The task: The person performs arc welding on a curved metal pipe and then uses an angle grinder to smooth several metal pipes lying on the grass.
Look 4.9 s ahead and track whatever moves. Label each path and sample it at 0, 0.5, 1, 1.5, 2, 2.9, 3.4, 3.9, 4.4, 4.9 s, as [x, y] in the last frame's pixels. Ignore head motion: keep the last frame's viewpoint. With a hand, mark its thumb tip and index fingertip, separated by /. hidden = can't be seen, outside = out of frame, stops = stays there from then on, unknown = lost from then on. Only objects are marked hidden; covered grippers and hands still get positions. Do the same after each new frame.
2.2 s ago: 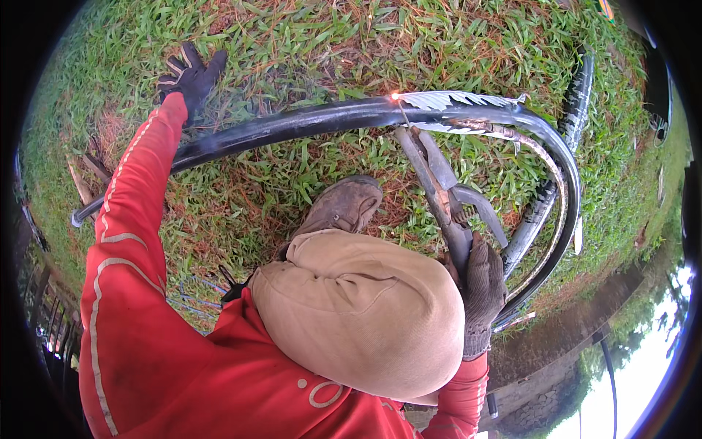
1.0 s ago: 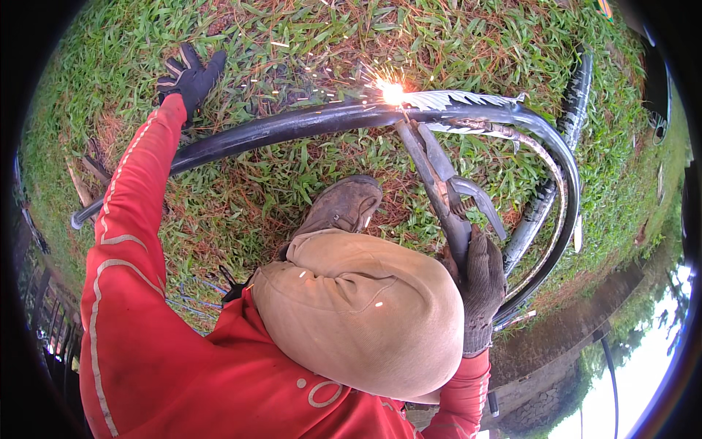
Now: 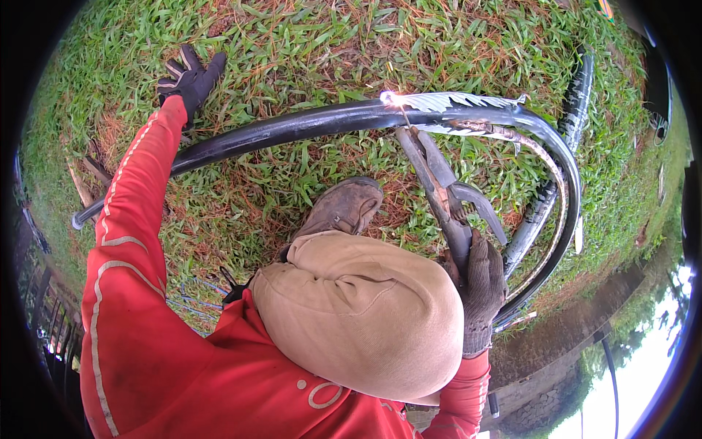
welding electrode holder with blue cable: [446, 207] [434, 196] [526, 348] [415, 358] [330, 340] [308, 317] hidden hidden hidden hidden
left hand: [224, 56]/[184, 48] [224, 51]/[185, 44] [212, 46]/[182, 34] outside [548, 207]/[539, 193] [523, 215]/[519, 202] [604, 236]/[612, 224] [146, 177]/[152, 122] outside [208, 427]/[209, 423]
right hand: [454, 261]/[479, 228] [459, 266]/[486, 235] [517, 383]/[531, 385] [427, 382]/[431, 380] [353, 359]/[351, 358] [327, 341]/[320, 348] [456, 354]/[459, 353] [487, 326]/[489, 321] [495, 402]/[497, 396] [526, 438]/[529, 431]

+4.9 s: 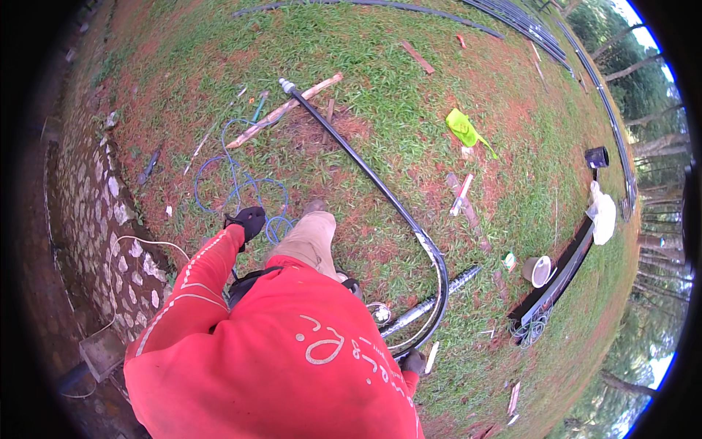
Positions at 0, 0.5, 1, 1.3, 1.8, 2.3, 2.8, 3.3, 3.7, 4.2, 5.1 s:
curved black metal pipe with leaf and flower scroll ornament: [439, 259] [439, 259] [439, 259] [439, 259] [439, 259] [441, 281] [446, 256] [474, 267] [488, 235] [463, 135] [339, 30]
left hand: [263, 219]/[263, 219] [248, 182]/[246, 185] [303, 166]/[301, 167] [353, 185]/[351, 180] [375, 193]/[385, 183] [370, 192]/[375, 183] [371, 178]/[371, 175] [356, 170]/[356, 164] [314, 168]/[312, 165] [262, 152]/[263, 152] [275, 170]/[272, 171]
right hand: [414, 349]/[414, 351] [386, 299]/[386, 303] [364, 318]/[361, 326] [374, 346]/[371, 351] [383, 343]/[385, 350] [392, 349]/[388, 355] [394, 359]/[390, 365] [417, 388]/[419, 394] [488, 337]/[492, 342] [535, 252]/[543, 257] [504, 25]/[511, 36]

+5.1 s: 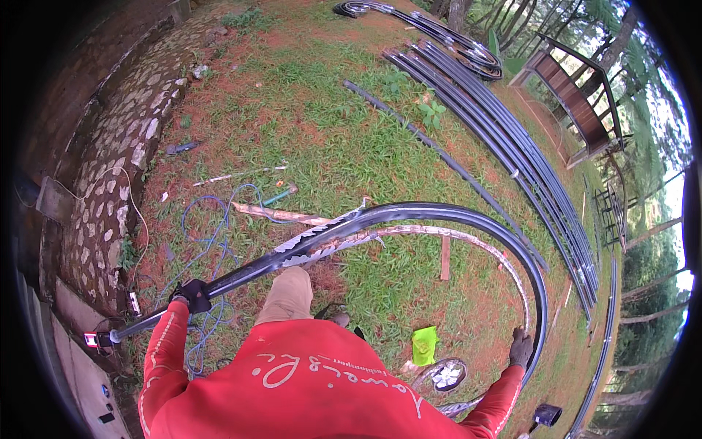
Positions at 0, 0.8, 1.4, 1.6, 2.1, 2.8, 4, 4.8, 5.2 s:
curved black metal pipe with leaf and flower scroll ornament: [367, 217] [272, 130] [266, 94] [265, 67] [264, 50] [282, 22] outside outside outside
left hand: [205, 303]/[204, 300] [213, 284]/[210, 283] [212, 215]/[210, 220] [209, 178]/[207, 182] [212, 127]/[207, 130] [220, 64]/[216, 67] [289, 3]/[288, 4] [327, 3]/[327, 3] outside
right hand: [521, 328]/[519, 339] [465, 98]/[478, 114] [403, 62]/[415, 71] [392, 45]/[403, 54] [370, 25]/[381, 31] [368, 11]/[375, 16] outside/[407, 4] [431, 1]/[435, 7] outside/[442, 2]

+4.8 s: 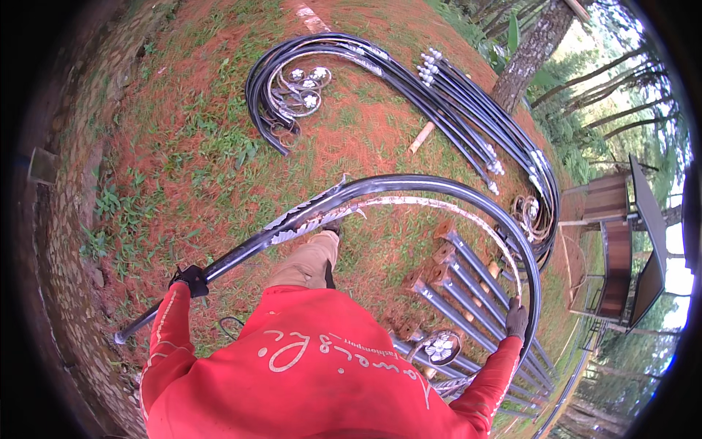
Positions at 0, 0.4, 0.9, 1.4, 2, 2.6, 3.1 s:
curved black metal pipe with leaf and flower scroll ornament: [349, 191] [376, 118] [390, 62] [367, 26] [322, 13] [336, 35] [332, 46]
left hand: [202, 277]/[202, 280] [232, 233]/[230, 229] [280, 183]/[276, 183] [339, 171]/[332, 174] [391, 151]/[395, 148] [412, 110]/[414, 112] [404, 115]/[404, 117]
right hand: [517, 295]/[515, 308] [544, 208]/[548, 226] [530, 114]/[535, 130] [481, 23]/[490, 34] outside outside outside

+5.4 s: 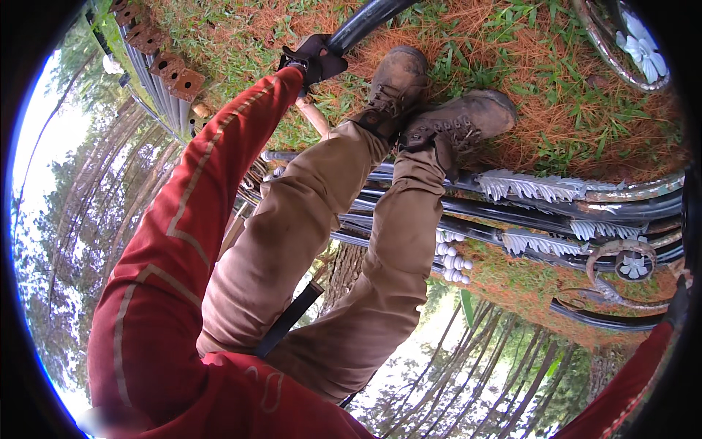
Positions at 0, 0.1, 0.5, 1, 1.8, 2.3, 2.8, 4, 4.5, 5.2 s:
left hand: [345, 61]/[342, 54] [337, 61]/[335, 53] [324, 85]/[294, 41] [261, 201]/[265, 171] [289, 164]/[286, 137] [320, 83]/[314, 49] [335, 68]/[335, 59] [376, 33]/outside [410, 66]/[350, 6] [162, 209]/[168, 207]

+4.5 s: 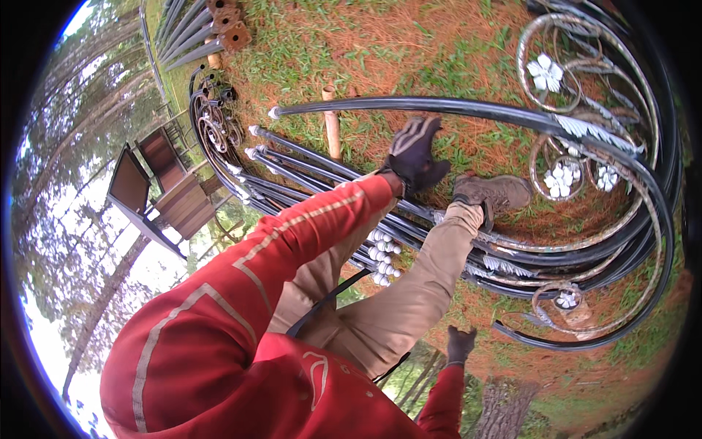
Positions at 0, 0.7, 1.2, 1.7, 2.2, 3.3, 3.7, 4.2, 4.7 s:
left hand: [445, 161]/[439, 121] [255, 152]/[253, 151] [209, 212]/[232, 219] [245, 230]/[252, 235] [179, 96]/[185, 108] unknown
right hand: [450, 327]/[474, 326] [488, 342]/[491, 344] [580, 366]/[576, 371] [594, 301]/[598, 305] unknown

